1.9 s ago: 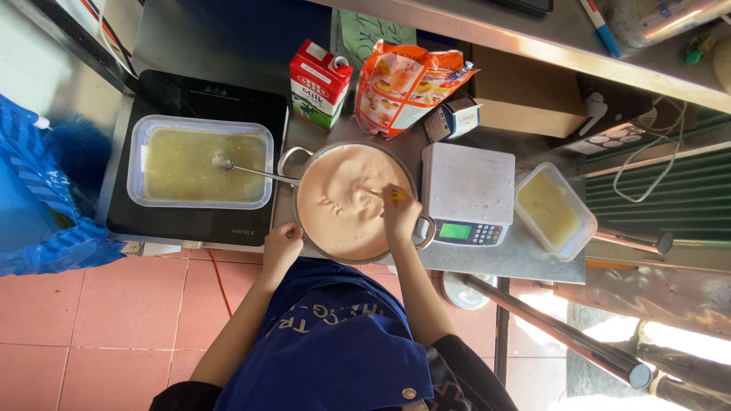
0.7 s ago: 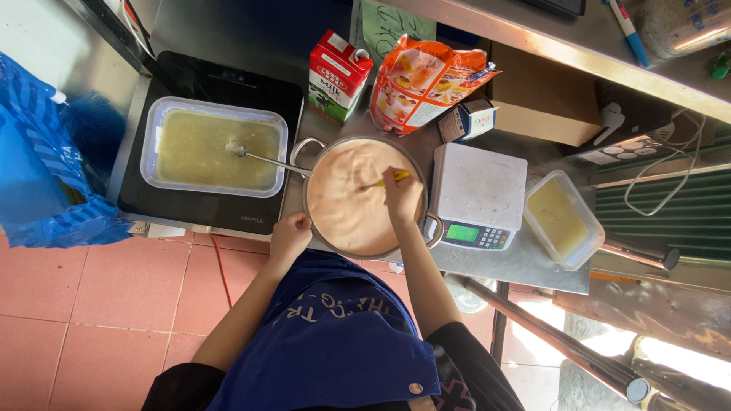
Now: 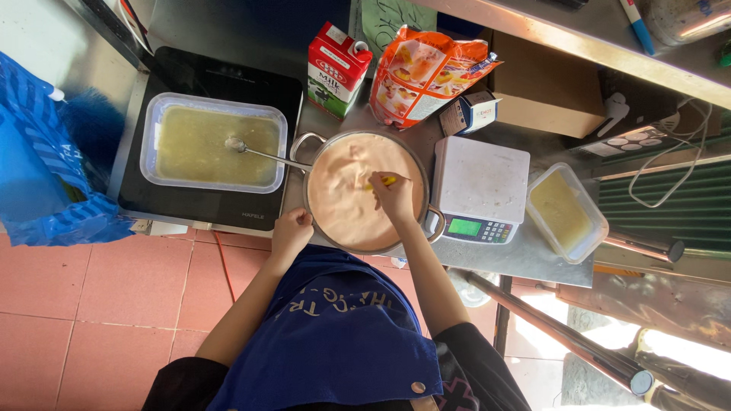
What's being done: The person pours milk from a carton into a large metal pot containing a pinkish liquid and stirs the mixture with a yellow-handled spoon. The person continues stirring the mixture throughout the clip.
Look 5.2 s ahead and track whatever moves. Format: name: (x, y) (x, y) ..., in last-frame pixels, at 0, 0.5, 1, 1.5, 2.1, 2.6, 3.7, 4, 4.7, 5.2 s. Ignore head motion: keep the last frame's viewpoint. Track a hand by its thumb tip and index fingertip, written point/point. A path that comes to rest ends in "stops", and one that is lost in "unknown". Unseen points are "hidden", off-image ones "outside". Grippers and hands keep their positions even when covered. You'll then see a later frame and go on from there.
yellow-handled metal spoon: (378, 184) (377, 190) (379, 193) (388, 198) (395, 206) (421, 211) (419, 207) (419, 201) (399, 204) (394, 190)
right hand: (378, 172)/(377, 176) (377, 181)/(375, 184) (383, 185)/(381, 188) (395, 189)/(393, 193) (411, 198)/(409, 205) (432, 197)/(427, 207) (425, 190)/(422, 204) (427, 189)/(425, 198) (414, 187)/(411, 198) (410, 184)/(408, 193)

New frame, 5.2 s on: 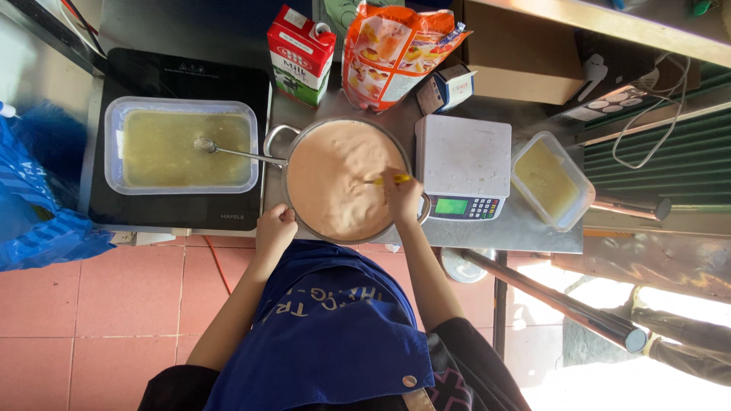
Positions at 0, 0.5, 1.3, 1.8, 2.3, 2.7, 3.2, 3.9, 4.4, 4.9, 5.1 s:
yellow-handled metal spoon: (377, 180) (393, 177) (399, 173) (382, 163) (355, 163) (353, 158) (414, 163) (347, 164) (353, 183) (374, 161) (383, 159)
right hand: (392, 172)/(392, 181) (400, 164)/(399, 179) (404, 155)/(404, 169) (387, 140)/(390, 159) (361, 138)/(365, 153) (354, 143)/(356, 151) (417, 153)/(417, 172) (339, 157)/(340, 154) (375, 172)/(369, 173) (375, 187)/(373, 176) (389, 193)/(379, 180)

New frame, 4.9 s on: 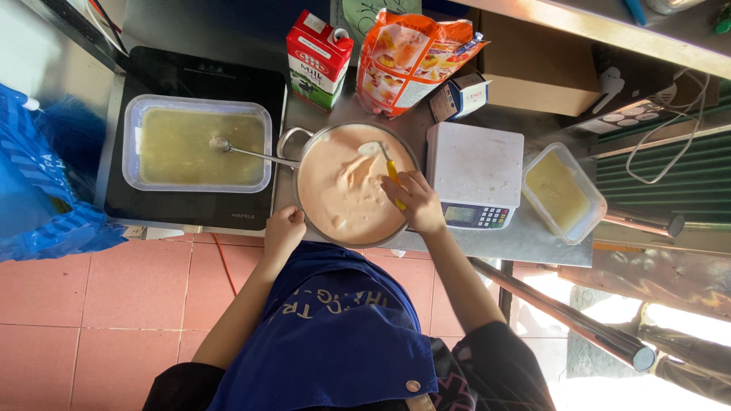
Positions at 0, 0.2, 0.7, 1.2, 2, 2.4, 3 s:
yellow-handled metal spoon: (388, 164) (396, 163) (416, 201) (389, 229) (372, 197) (377, 191) (388, 192)
right hand: (388, 191)/(386, 180) (401, 198)/(392, 184) (410, 227)/(411, 221) (389, 229)/(392, 229) (390, 198)/(386, 197) (395, 200)/(393, 197) (402, 204)/(400, 200)

